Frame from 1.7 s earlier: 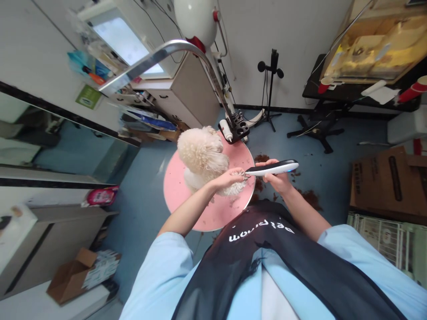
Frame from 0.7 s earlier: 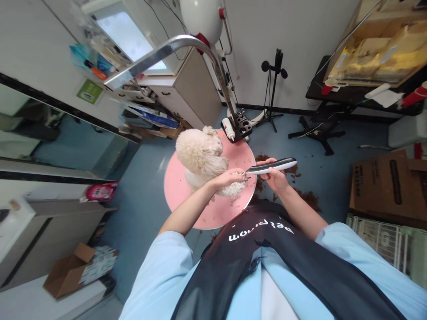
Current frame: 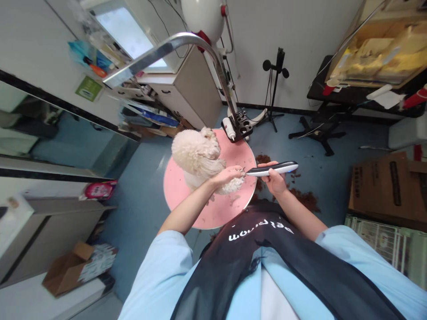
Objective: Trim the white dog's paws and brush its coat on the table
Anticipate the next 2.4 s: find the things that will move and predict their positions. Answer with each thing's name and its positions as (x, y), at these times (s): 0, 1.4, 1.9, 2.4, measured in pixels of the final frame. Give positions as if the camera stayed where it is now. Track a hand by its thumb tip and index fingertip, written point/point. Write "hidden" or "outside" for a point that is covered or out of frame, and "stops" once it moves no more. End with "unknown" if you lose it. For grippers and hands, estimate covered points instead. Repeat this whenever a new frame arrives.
white and black electric pet trimmer: (272, 169) (267, 170) (242, 193) (245, 202)
fluffy white dog: (199, 159) (206, 161) (210, 166) (221, 174)
left hand: (244, 175)/(242, 176) (248, 180)/(242, 183) (240, 180)/(236, 184) (239, 188)/(243, 194)
right hand: (269, 170)/(269, 166) (265, 165)/(264, 167) (244, 205)/(247, 199) (243, 213)/(246, 207)

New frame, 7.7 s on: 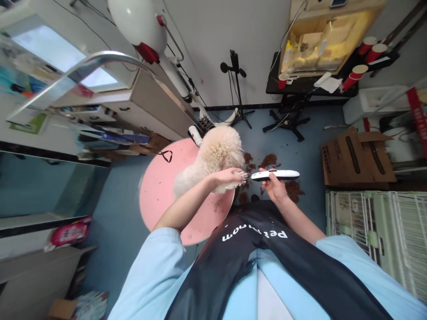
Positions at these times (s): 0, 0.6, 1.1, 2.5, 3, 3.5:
white and black electric pet trimmer: (275, 175) (259, 192) (267, 186) (258, 178) (268, 185) (240, 197)
left hand: (245, 183)/(243, 180) (245, 175)/(243, 176) (238, 180)/(240, 176) (235, 188)/(237, 188) unknown
right hand: (269, 173)/(267, 172) (247, 194)/(255, 182) (253, 188)/(260, 178) (253, 182)/(251, 175) (263, 185)/(262, 183) (239, 207)/(236, 201)

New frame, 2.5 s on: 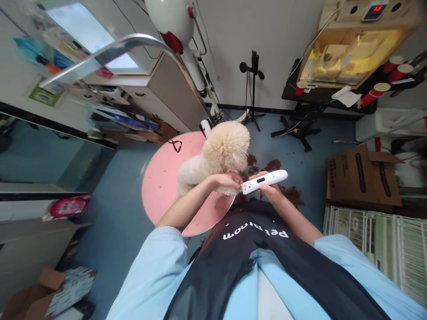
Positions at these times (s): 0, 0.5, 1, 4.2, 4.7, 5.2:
white and black electric pet trimmer: (264, 181) (273, 189) (243, 197) (218, 195) (225, 194) (223, 196)
fluffy white dog: (213, 161) hidden hidden (184, 203) stops
right hand: (259, 184)/(257, 177) (268, 189)/(267, 187) (241, 207)/(239, 200) (210, 196)/(216, 201) (219, 195)/(223, 195) (217, 207)/(218, 200)

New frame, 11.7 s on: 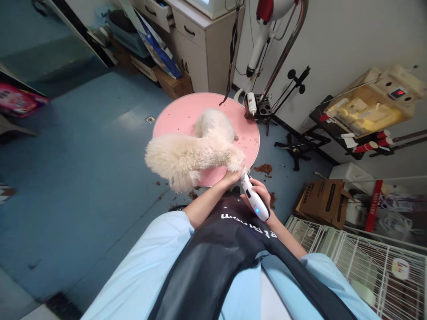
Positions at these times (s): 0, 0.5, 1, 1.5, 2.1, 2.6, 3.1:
left hand: (246, 160)/(247, 163) (248, 156)/(254, 171) (248, 151)/(258, 164) (249, 150)/(254, 162) (249, 153)/(255, 165) (248, 156)/(253, 166) (248, 158)/(251, 167)
right hand: (241, 199)/(251, 192) (242, 199)/(248, 193) (245, 195)/(246, 190) (244, 193)/(245, 188) (247, 199)/(249, 191) (252, 200)/(250, 192) (255, 203)/(254, 196)

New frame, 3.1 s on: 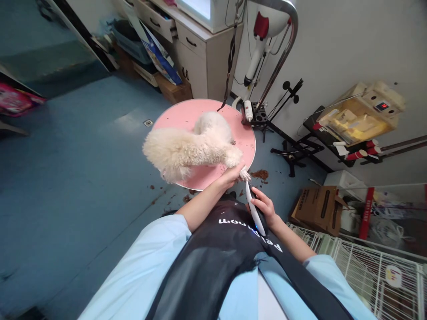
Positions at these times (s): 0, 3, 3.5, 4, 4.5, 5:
white and black electric pet trimmer: (255, 209) (274, 178) (252, 165) (245, 167) (258, 161) (255, 165)
fluffy white dog: (199, 147) (178, 134) (197, 148) (194, 147) (190, 148) (190, 151)
left hand: (245, 163)/(247, 172) (206, 106)/(212, 112) (226, 146)/(229, 155) (233, 147)/(235, 154) (221, 154)/(223, 154) (222, 156)/(221, 158)
right hand: (250, 208)/(249, 201) (275, 173)/(269, 176) (251, 164)/(246, 167) (239, 170)/(240, 171) (255, 159)/(250, 159) (246, 170)/(246, 163)

